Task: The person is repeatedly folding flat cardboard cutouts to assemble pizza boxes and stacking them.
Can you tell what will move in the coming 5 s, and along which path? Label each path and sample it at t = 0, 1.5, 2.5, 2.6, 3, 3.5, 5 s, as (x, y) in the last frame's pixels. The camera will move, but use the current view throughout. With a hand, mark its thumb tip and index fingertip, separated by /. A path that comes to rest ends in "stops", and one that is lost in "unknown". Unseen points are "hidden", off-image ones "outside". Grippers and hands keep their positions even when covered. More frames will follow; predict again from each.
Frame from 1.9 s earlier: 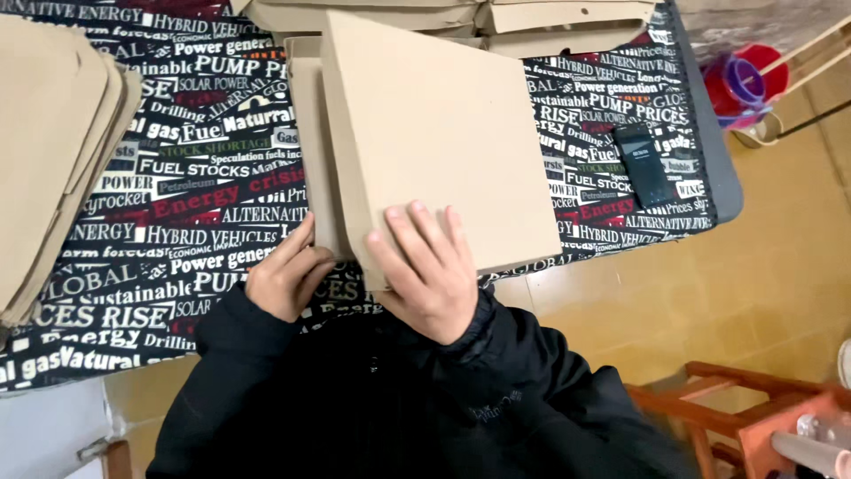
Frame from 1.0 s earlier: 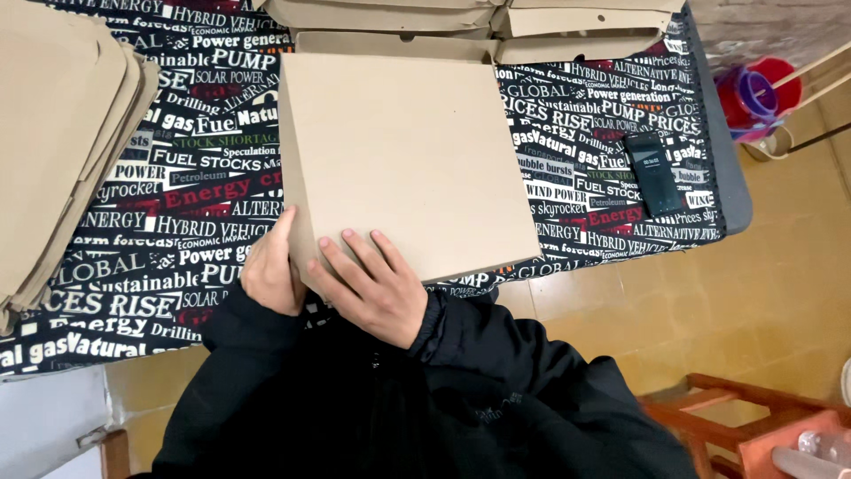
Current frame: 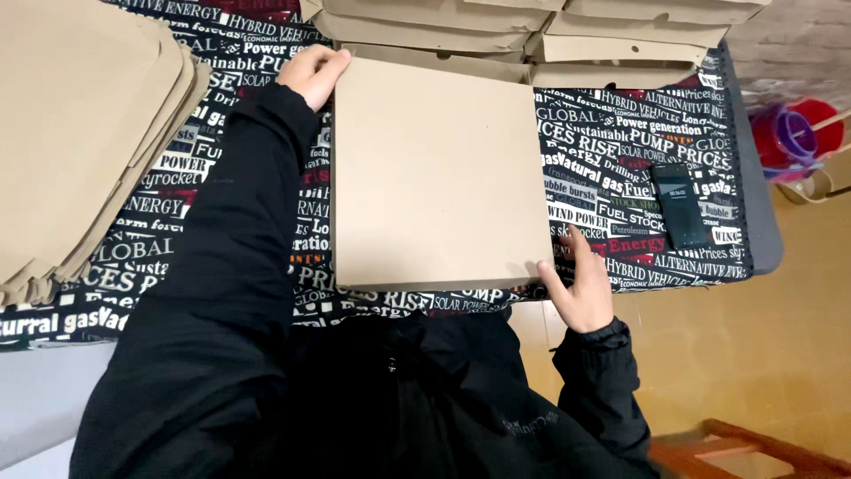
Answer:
cardboard pizza box lid: (439, 180) (432, 190) (435, 196) (431, 201) (434, 194) (440, 196) (442, 220)
cardboard pizza box base: (439, 64) (432, 79) (479, 92) (482, 94) (484, 87) (443, 198) (446, 222)
left hand: (344, 50)/(341, 68) (351, 80)/(339, 67) (379, 90)/(367, 86) (379, 98)/(362, 84) (390, 82)/(359, 82) (384, 91)/(374, 80) (373, 335)/(392, 270)
right hand: (542, 262)/(573, 224) (525, 255)/(542, 212) (470, 311)/(484, 243) (496, 298)/(518, 225) (525, 198)/(533, 189) (526, 114)/(540, 93) (521, 111)/(525, 124)

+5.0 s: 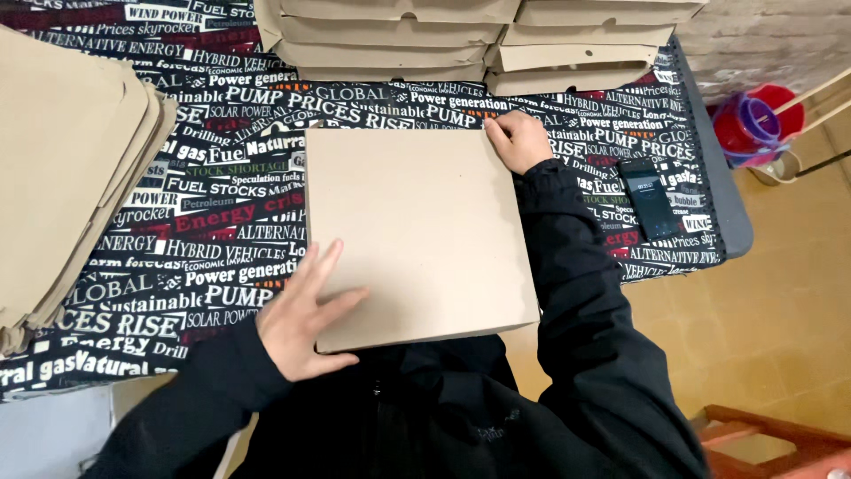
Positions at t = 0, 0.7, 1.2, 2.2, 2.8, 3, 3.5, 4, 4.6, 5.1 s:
cardboard pizza box lid: (419, 233) (437, 236) (651, 14) outside outside stops
cardboard pizza box base: (419, 236) (436, 238) (650, 91) hidden hidden hidden hidden hidden hidden hidden
cardboard pizza box base: (56, 173) (56, 173) (56, 173) (56, 173) (56, 173) outside outside outside outside (310, 268)
left hand: (355, 355)/(368, 288) (345, 316)/(361, 316) (473, 59)/(519, 9) outside (213, 208)/(189, 177) (80, 248)/(35, 239) (50, 268)/(52, 266) (24, 278)/(34, 273) (57, 280)/(93, 297) (321, 391)/(323, 382)
right hand: (486, 121)/(491, 133) (536, 148)/(531, 158) (666, 179)/(671, 177) (564, 232)/(573, 213) (559, 231)/(570, 215) (559, 229)/(568, 213) (562, 228)/(569, 215) (563, 228)/(567, 215) (559, 225)/(566, 209) (479, 278)/(473, 235)

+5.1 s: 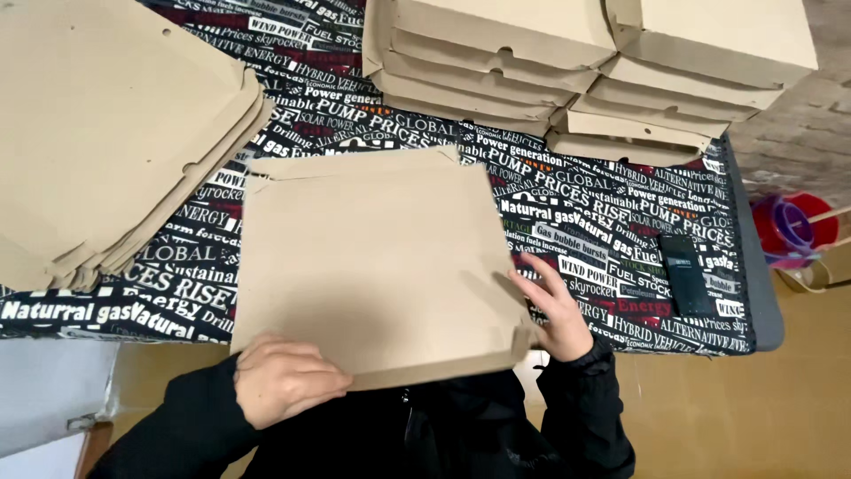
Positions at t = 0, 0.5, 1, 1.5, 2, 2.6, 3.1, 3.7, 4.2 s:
cardboard pizza box base: (379, 266) (486, 279) (466, 225) (470, 221) (421, 225) (414, 225) (406, 224) (411, 228) (413, 228)
left hand: (346, 390)/(349, 382) (371, 237)/(371, 251) (366, 335)/(378, 329) (398, 332)/(400, 299) (318, 301)/(324, 273) (411, 350)/(407, 321) (297, 289)/(290, 269) (301, 293)/(291, 280) (304, 295)/(295, 291)
right hand: (509, 315)/(512, 272) (529, 388)/(523, 378) (458, 321)/(465, 314) (440, 324)/(440, 319) (513, 333)/(501, 312) (519, 292)/(519, 266) (530, 192)/(534, 198) (536, 176)/(512, 175) (529, 164)/(516, 173)

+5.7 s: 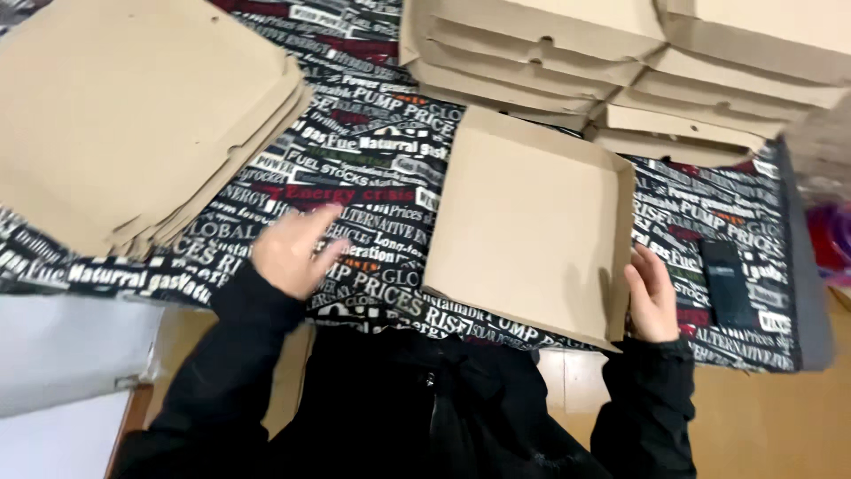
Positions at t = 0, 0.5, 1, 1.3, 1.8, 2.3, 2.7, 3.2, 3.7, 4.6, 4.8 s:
cardboard pizza box lid with holes: (133, 113) (110, 113) (187, 150) (226, 204) (239, 181) (225, 183) (164, 189) (157, 193) (149, 188) (159, 168) (205, 170)
left hand: (347, 240)/(340, 209) (182, 177)/(179, 182) (247, 253)/(250, 248) (261, 370)/(269, 287) (229, 307)/(220, 282) (171, 285)/(176, 283) (127, 274)/(109, 255) (263, 304)/(259, 302) (272, 292)/(260, 284) (209, 299)/(203, 304) (236, 329)/(234, 334)
right hand: (629, 269)/(639, 245) (581, 308)/(579, 268) (329, 302)/(313, 254) (321, 292)/(326, 283) (321, 276)/(320, 266) (309, 310)/(295, 259) (335, 288)/(315, 263) (289, 276)/(287, 268) (268, 278)/(268, 273) (385, 198)/(410, 178) (458, 181)/(475, 163)

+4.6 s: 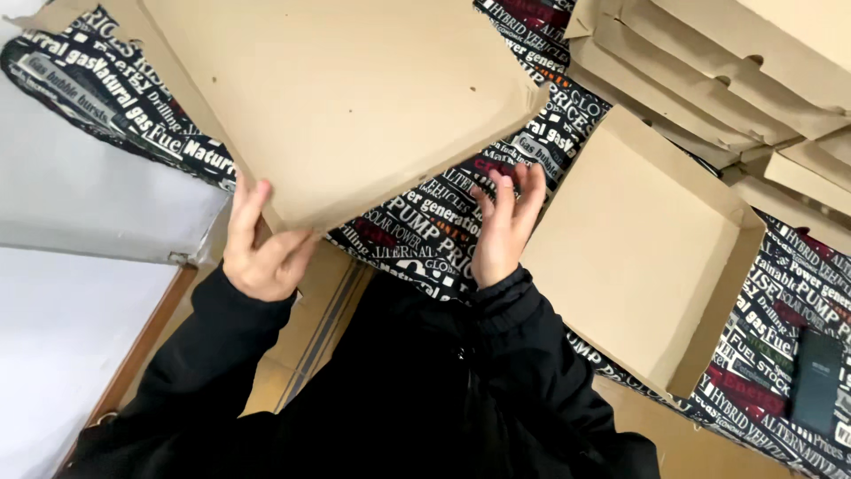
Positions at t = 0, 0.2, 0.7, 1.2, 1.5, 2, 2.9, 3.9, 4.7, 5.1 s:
cardboard pizza box base: (641, 250) (641, 250) (641, 250) (641, 250) (641, 250) (641, 250) (641, 250) hidden (646, 252) (588, 200)
cardboard pizza box lid with holes: (346, 87) (381, 104) (439, 112) (438, 112) (441, 106) (441, 105) (491, 192) (561, 199) (666, 249) (722, 276)
left hand: (316, 224)/(309, 226) (327, 259)/(325, 263) (334, 267)/(333, 274) (325, 265)/(326, 280) (309, 257)/(310, 265) (310, 254)/(315, 264) (289, 233)/(291, 224) (354, 230)/(362, 224) (519, 294)/(511, 278) (519, 289)/(520, 271)
right hand: (507, 180)/(533, 167) (597, 189)/(614, 174) (693, 278)/(695, 223) (660, 243)/(643, 195) (654, 269)/(650, 218) (640, 254)/(645, 209) (799, 271)/(750, 190) (841, 274)/(793, 212) unknown

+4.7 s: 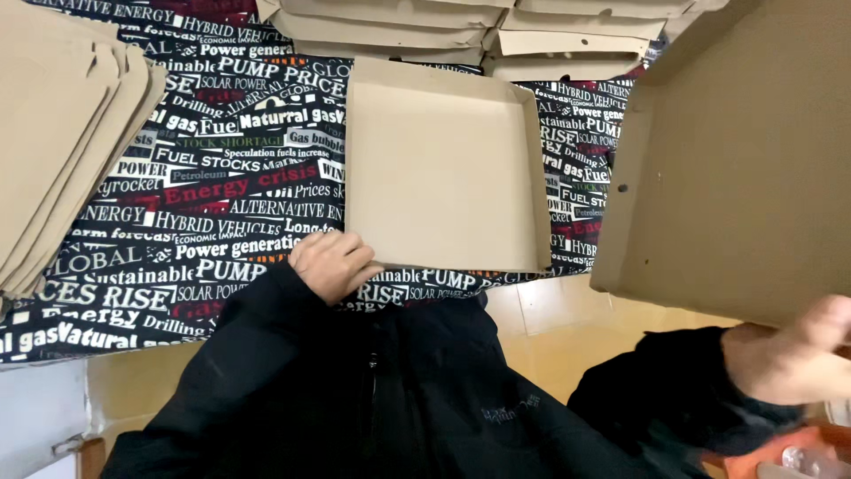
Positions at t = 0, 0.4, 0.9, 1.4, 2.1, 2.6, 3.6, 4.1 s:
cardboard pizza box base: (445, 170) (373, 154) (440, 68) (437, 67) (453, 67) (444, 70) (380, 84) (367, 76)
cardboard pizza box lid with holes: (415, 171) (470, 166) (445, 180) (443, 183) (453, 183) (452, 191) (425, 216) (413, 210)
left hand: (378, 268)/(363, 259) (378, 263)/(368, 248) (316, 248)/(296, 196) (357, 106)/(338, 101) (388, 88)/(358, 94) (382, 98)/(361, 77) (340, 100)/(334, 111) (327, 82)/(315, 74)

